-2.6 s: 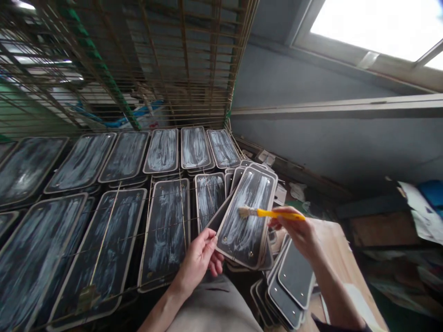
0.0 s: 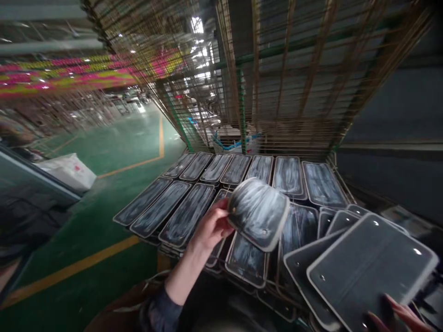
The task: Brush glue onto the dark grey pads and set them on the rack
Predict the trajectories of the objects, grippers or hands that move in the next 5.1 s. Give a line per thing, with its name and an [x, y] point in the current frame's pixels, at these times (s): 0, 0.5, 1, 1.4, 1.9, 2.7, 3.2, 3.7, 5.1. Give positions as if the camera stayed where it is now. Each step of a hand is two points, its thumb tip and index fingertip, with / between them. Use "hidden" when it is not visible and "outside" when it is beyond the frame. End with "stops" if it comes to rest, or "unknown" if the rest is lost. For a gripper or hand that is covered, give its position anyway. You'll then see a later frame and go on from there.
yellow-handled brush: hidden hidden outside outside outside [429, 265] outside [430, 290] [378, 296]
dark grey pad: [258, 214] [215, 222] stops
dark grey pad: [370, 272] [370, 272] [370, 272] [375, 280] [373, 277] [362, 275] [362, 273] [363, 273] [360, 273]
left hand: [230, 214]/[234, 206] [193, 240]/[193, 237] [222, 261]/[219, 259] [329, 280]/[316, 265] [338, 277]/[319, 272] [328, 279]/[315, 281] [327, 279]/[314, 280] [329, 281]/[319, 281] [322, 274]/[316, 280]

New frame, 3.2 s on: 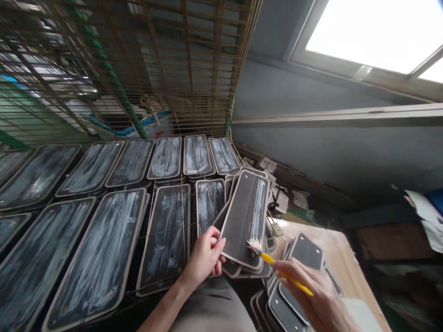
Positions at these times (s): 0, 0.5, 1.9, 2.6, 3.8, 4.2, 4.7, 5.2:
yellow-handled brush: [277, 265] [271, 208] [252, 229] [265, 204] [278, 196] [268, 184] [281, 215] [303, 224]
dark grey pad: [245, 218] [246, 217] [244, 218] [246, 218] [249, 218] [250, 219] [250, 219] [257, 218]
left hand: [228, 236]/[222, 241] [229, 237]/[224, 240] [224, 235]/[223, 240] [225, 237]/[224, 240] [230, 236]/[227, 235] [230, 236]/[227, 236] [230, 236]/[227, 238] [234, 236]/[232, 231]
right hand: [288, 279]/[275, 269] [282, 207]/[274, 206] [262, 235]/[253, 231] [272, 212]/[266, 207] [286, 201]/[280, 198] [273, 188]/[268, 185] [288, 215]/[281, 212] [306, 240]/[300, 228]

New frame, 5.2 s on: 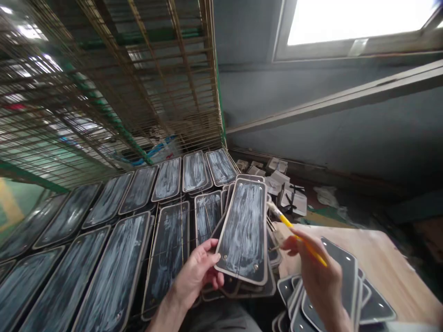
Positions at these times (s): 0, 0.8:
yellow-handled brush: [293, 231] [277, 229]
dark grey pad: [243, 230] [229, 146]
left hand: [221, 251]/[223, 246] [217, 155]/[215, 150]
right hand: [298, 250]/[291, 235] [262, 244]/[257, 236]

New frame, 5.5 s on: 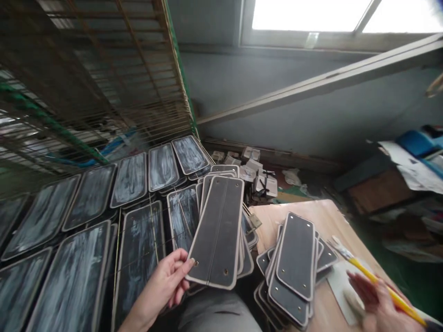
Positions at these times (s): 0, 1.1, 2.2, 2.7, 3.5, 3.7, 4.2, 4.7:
yellow-handled brush: hidden [243, 260] [224, 211] [211, 218] [235, 210] [221, 244] [243, 230] [238, 189]
left hand: [195, 258]/[190, 266] [189, 261]/[189, 268] [187, 261]/[189, 267] [185, 260]/[187, 267] [185, 263]/[189, 268] stops

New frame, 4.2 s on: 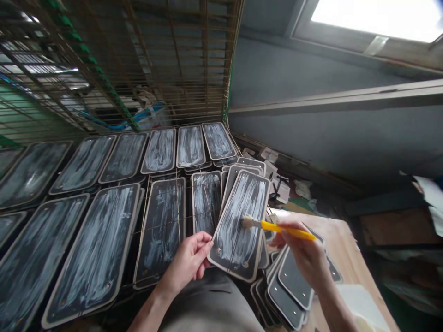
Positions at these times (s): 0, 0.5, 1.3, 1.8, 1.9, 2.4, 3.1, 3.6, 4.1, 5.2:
yellow-handled brush: [277, 228] [274, 187] [272, 250] [283, 287] [293, 279] [258, 262] [283, 232] stops
dark grey pad: [239, 223] [239, 227] [241, 224] [241, 223] [241, 224] [243, 225] [238, 226] [234, 230] [220, 232] [155, 230]
left hand: [214, 242]/[214, 248] [215, 242]/[214, 249] [214, 242]/[211, 246] [214, 243]/[213, 245] [215, 243]/[214, 244] [215, 244]/[215, 244] [209, 234]/[216, 217] [203, 237]/[207, 237] [186, 241]/[189, 238] [129, 270]/[127, 263]
right hand: [287, 239]/[280, 232] [277, 192]/[273, 187] [282, 267]/[273, 258] [297, 294]/[287, 286] [305, 290]/[296, 279] [268, 271]/[261, 262] [271, 242]/[265, 229] [267, 238]/[264, 225] [261, 240]/[267, 222] [271, 239]/[266, 227]

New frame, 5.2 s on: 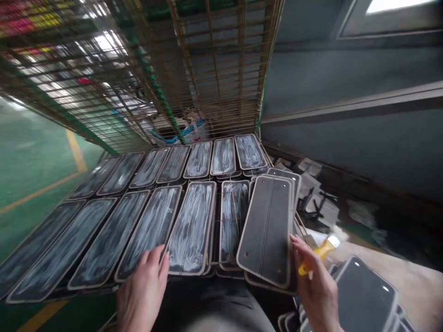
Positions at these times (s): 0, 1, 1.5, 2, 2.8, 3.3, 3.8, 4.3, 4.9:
yellow-handled brush: [318, 254] [296, 194] [300, 269] [293, 210] [284, 188] [272, 251] [290, 205] [289, 231] [281, 188]
dark grey pad: [267, 229] [262, 230] [258, 227] [258, 226] [255, 222] [250, 222] [255, 225] [258, 225] [261, 224]
left hand: [171, 254]/[170, 248] [248, 251]/[243, 259] stops
right hand: [304, 263]/[298, 246] [297, 200]/[292, 195] [307, 280]/[297, 272] [301, 207]/[294, 210] [289, 192]/[282, 190] [280, 258]/[274, 256] [297, 204]/[291, 204] [295, 226]/[287, 227] [285, 188]/[279, 187]

